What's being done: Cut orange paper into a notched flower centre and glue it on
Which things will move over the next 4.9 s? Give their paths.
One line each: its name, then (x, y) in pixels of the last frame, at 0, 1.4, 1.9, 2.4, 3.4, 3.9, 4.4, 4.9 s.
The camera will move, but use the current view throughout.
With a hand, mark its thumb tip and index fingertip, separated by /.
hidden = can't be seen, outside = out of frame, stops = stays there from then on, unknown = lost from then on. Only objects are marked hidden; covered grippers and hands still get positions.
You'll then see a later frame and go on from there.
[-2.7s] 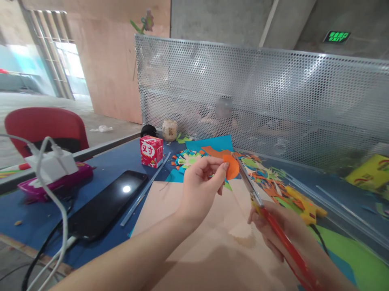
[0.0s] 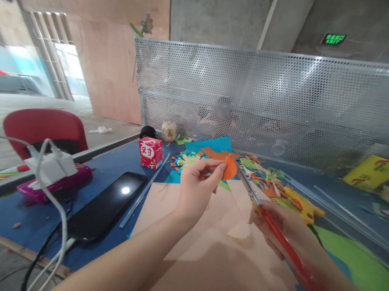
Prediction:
red and yellow scissors: (259, 208) hidden (258, 207) (259, 208) (260, 199) (262, 197) (284, 194) (285, 191)
small orange paper circle: (229, 168) (228, 169) (227, 167) (228, 169) (220, 164) (230, 173) (244, 188) (248, 192)
left hand: (225, 165)/(227, 167) (226, 166)/(229, 167) (223, 162)/(225, 165) (225, 166)/(228, 170) (223, 165)/(219, 161) (232, 172)/(227, 176) (247, 191)/(240, 191) (251, 196)/(246, 200)

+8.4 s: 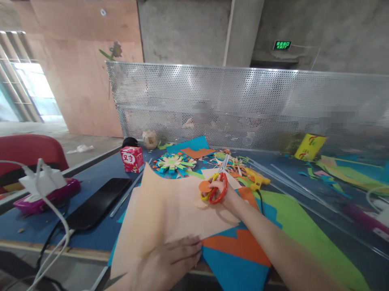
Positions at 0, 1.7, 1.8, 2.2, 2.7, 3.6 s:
red and yellow scissors: hidden (215, 179) (216, 179) (224, 174) (222, 174) (216, 179)
small orange paper circle: hidden (200, 187) (200, 187) (204, 176) (204, 179) (199, 187)
left hand: (187, 270)/(209, 258) (216, 158)/(211, 141) (216, 158)/(210, 143) (199, 163)/(201, 170) (182, 171)/(179, 174) (116, 191)/(93, 175)

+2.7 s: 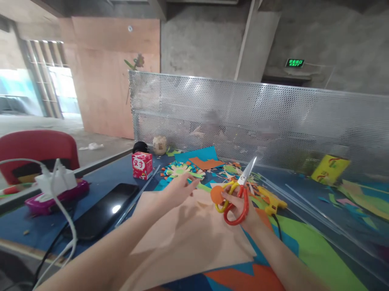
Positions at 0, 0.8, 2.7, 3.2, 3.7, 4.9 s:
red and yellow scissors: (238, 192) (231, 198) (234, 198) (233, 198) hidden (246, 195)
small orange paper circle: (218, 195) (212, 204) (215, 199) (214, 199) hidden (221, 199)
left hand: (194, 184)/(189, 186) (125, 197)/(104, 178) outside outside/(252, 280) unknown
right hand: (220, 193)/(226, 191) (214, 201)/(219, 197) (219, 196)/(224, 194) (218, 193)/(219, 193) unknown

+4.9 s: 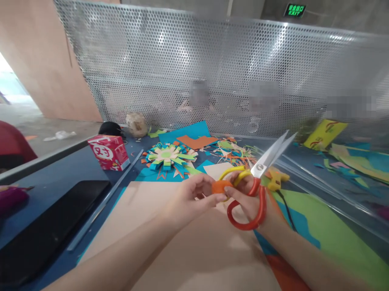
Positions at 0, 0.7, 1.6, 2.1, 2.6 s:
red and yellow scissors: (254, 179) (260, 181) (259, 185) (262, 187) hidden
small orange paper circle: (221, 188) (221, 187) (212, 181) stops
left hand: (225, 194)/(217, 191) (218, 188)/(216, 192) (211, 179)/(209, 181) (209, 184)/(208, 172) (217, 194)/(222, 190)
right hand: (221, 186)/(230, 183) (225, 187)/(238, 186) (225, 195)/(232, 193) (236, 203)/(232, 193) unknown

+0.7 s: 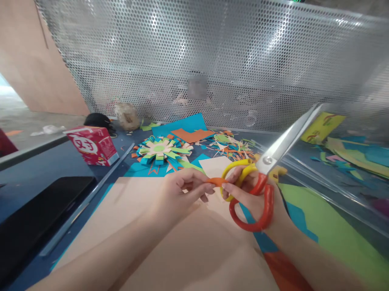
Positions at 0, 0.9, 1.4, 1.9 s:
red and yellow scissors: (259, 175) (258, 180) (262, 183) hidden
small orange paper circle: (216, 182) (207, 176) (203, 174) (203, 176)
left hand: (212, 184)/(210, 188) (205, 174)/(202, 175) (202, 179)/(201, 166) (212, 190)/(217, 186)
right hand: (220, 183)/(234, 181) (220, 191)/(227, 189) (232, 200)/(227, 189) unknown

